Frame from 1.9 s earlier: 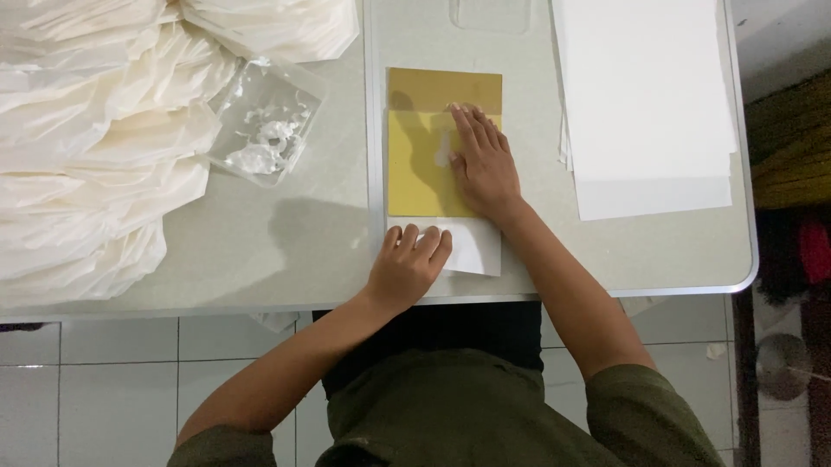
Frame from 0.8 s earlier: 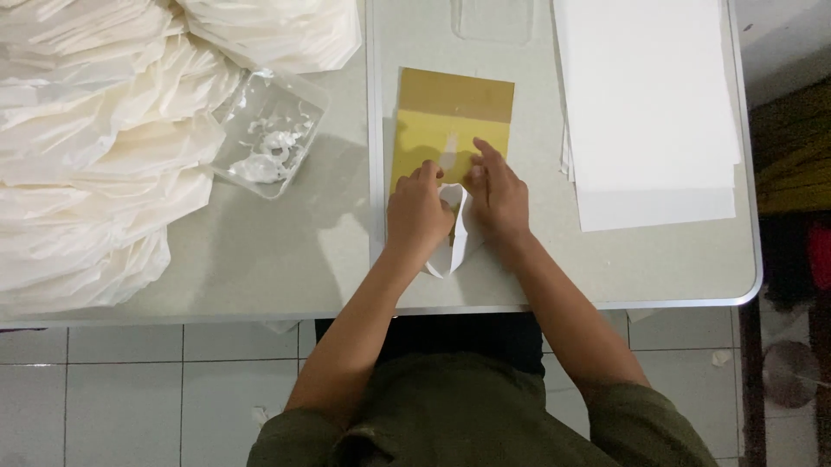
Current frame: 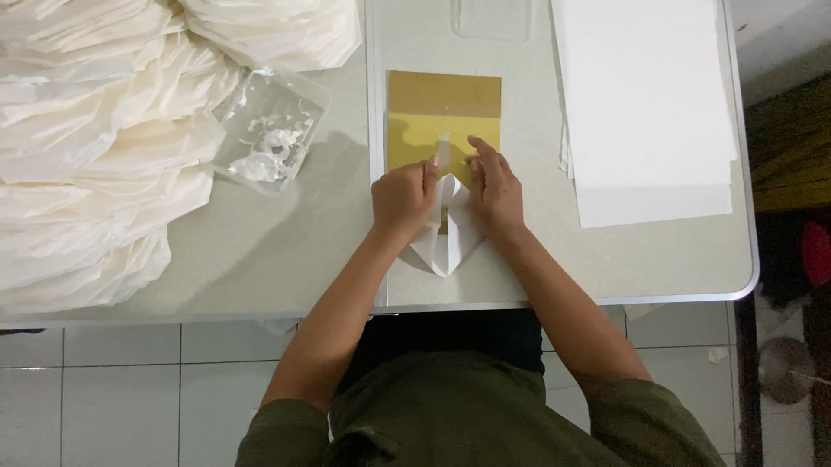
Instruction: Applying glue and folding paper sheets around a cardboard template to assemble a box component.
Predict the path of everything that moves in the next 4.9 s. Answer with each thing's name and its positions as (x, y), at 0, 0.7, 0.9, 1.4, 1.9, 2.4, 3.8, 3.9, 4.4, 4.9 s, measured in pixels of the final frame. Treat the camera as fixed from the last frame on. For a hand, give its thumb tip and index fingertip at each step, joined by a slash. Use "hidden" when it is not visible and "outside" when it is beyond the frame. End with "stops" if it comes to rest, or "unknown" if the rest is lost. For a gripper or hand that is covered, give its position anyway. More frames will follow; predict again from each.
left hand: (433, 158)/(426, 195) (433, 177)/(431, 194) (432, 178)/(430, 200) (435, 177)/(428, 202) (438, 175)/(431, 187) (435, 170)/(440, 181) (436, 168)/(430, 179) (434, 174)/(430, 185) (432, 174)/(425, 186) (430, 178)/(422, 187)
right hand: (476, 161)/(472, 139) (451, 191)/(459, 142) (451, 180)/(456, 138) (458, 165)/(453, 137) (458, 153)/(455, 128) (459, 152)/(456, 130) (467, 155)/(467, 129) (465, 155)/(464, 126) (441, 152)/(429, 117) (440, 139)/(439, 97)

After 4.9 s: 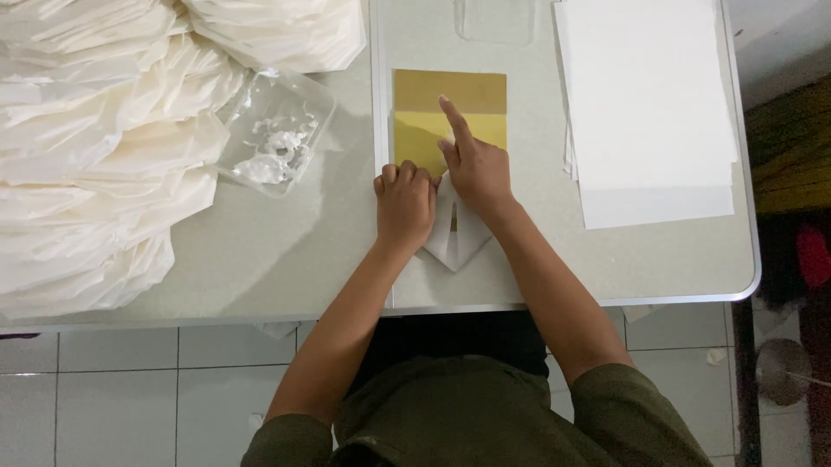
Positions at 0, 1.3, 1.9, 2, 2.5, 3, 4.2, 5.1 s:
white folded paper sheet: (453, 224) (450, 213) (451, 212) (454, 212) (457, 213) stops
left hand: (435, 180)/(427, 190) (423, 179)/(406, 188) (429, 181)/(414, 170) (438, 191)/(430, 165) (453, 196)/(457, 160) (453, 191)/(459, 153) (453, 191)/(458, 153) (454, 193)/(448, 150)
right hand: (446, 141)/(445, 100) (477, 153)/(477, 123) (479, 161)/(479, 123) (479, 162)/(478, 123) (483, 169)/(484, 131) (465, 234)/(492, 186) (452, 250)/(477, 181) (454, 245)/(489, 195)

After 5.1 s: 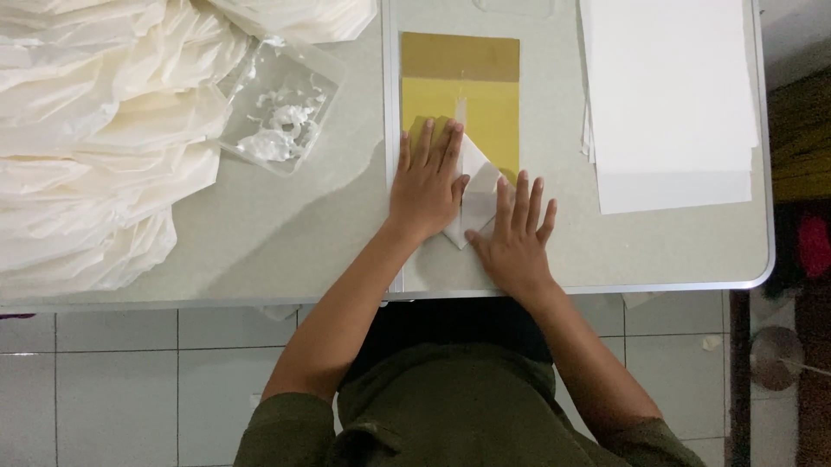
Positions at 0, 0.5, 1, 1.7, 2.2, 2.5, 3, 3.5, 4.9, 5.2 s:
white folded paper sheet: (474, 193) (475, 191) (471, 194) (467, 191) (465, 193) (449, 188) (456, 188) (460, 193) (474, 177) (481, 171)
left hand: (467, 175)/(462, 128) (466, 175)/(461, 130) (468, 175)/(454, 123) (467, 179)/(452, 133) (470, 202)/(455, 152) (495, 281)/(479, 219) (499, 321)/(511, 269) (451, 212)/(447, 171) (448, 154)/(441, 143) (457, 153)/(448, 145)
right hand: (466, 228)/(503, 177) (487, 209)/(537, 155) (462, 147)/(510, 93) (464, 133)/(505, 88) (463, 131)/(501, 83) (465, 127)/(497, 86) (464, 128)/(500, 86) (463, 130)/(500, 89) (330, 146)/(306, 116) (276, 173)/(269, 145)

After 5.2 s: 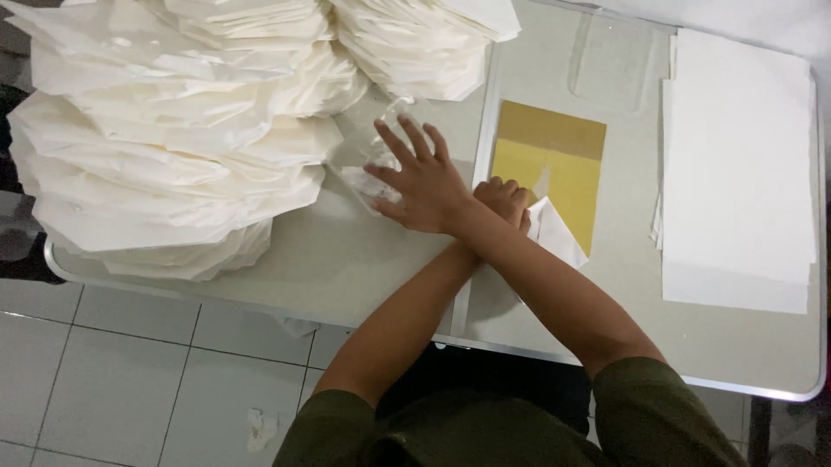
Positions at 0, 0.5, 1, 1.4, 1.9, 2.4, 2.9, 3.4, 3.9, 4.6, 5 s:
white folded paper sheet: (547, 236) (546, 238) (538, 248) (530, 251) (530, 251) (532, 251) (529, 259) stops
left hand: (526, 215)/(519, 206) (524, 217)/(519, 205) (521, 212)/(522, 199) (523, 209)/(531, 198) (524, 211)/(526, 197) (523, 216)/(514, 216) (515, 222)/(515, 223) (518, 235)/(521, 234) (519, 245)/(517, 240) (522, 251)/(519, 236) (522, 254)/(523, 228)
right hand: (375, 205)/(371, 178) (392, 186)/(374, 153) (598, 213)/(553, 178) (548, 227)/(548, 204) (546, 227)/(541, 206) (551, 231)/(572, 187) (554, 239)/(560, 224) (548, 246)/(551, 219) (540, 254)/(542, 222) (535, 254)/(548, 204) (533, 256)/(543, 200)

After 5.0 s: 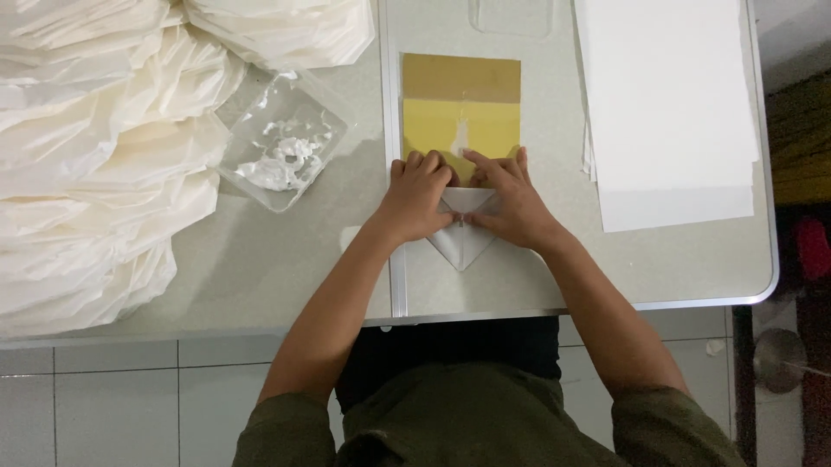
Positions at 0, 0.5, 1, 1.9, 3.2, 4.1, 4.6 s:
white folded paper sheet: (462, 224) (463, 223) (457, 223) (461, 222) (466, 219) (454, 190) (457, 187)
yellow and brown cardboard template: (461, 125) (461, 125) (461, 125) (461, 125) (461, 125) (460, 93) (459, 89)
left hand: (455, 217)/(451, 189) (452, 204)/(447, 194) (453, 196)/(451, 188) (457, 195)/(451, 189) (453, 180)/(447, 187) (451, 248)/(450, 157) (432, 182)/(455, 156)
right hand: (466, 217)/(463, 156) (471, 211)/(471, 158) (469, 238)/(460, 218) (466, 238)/(458, 217) (476, 248)/(484, 198) (475, 192)/(456, 167) (476, 192)/(463, 173)

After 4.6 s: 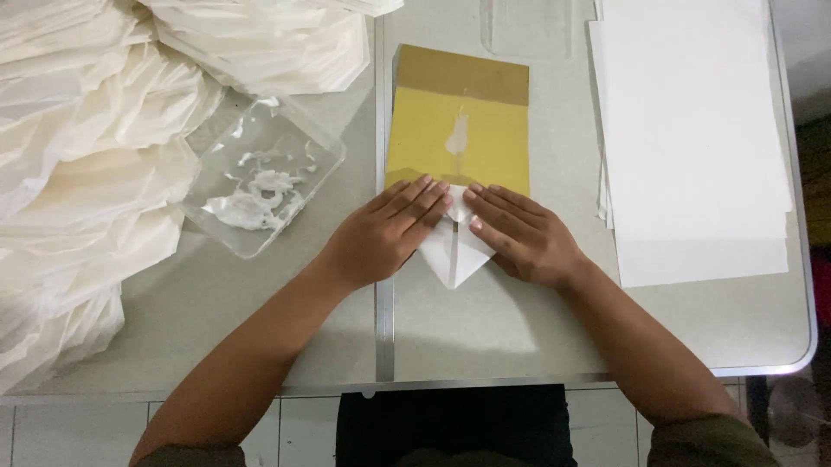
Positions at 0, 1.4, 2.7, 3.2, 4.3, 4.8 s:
white folded paper sheet: (454, 236) (458, 220) stops
yellow and brown cardboard template: (460, 126) (450, 110) (451, 119) stops
left hand: (426, 227)/(453, 201) (426, 217)/(456, 190) (435, 228)/(429, 228) (437, 218)/(430, 220) (437, 215)/(429, 187) (436, 213)/(428, 188)
right hand: (477, 243)/(462, 225) (487, 213)/(474, 192) (469, 232)/(468, 185) (464, 221)/(462, 177) (460, 212)/(471, 151) (464, 209)/(473, 146)

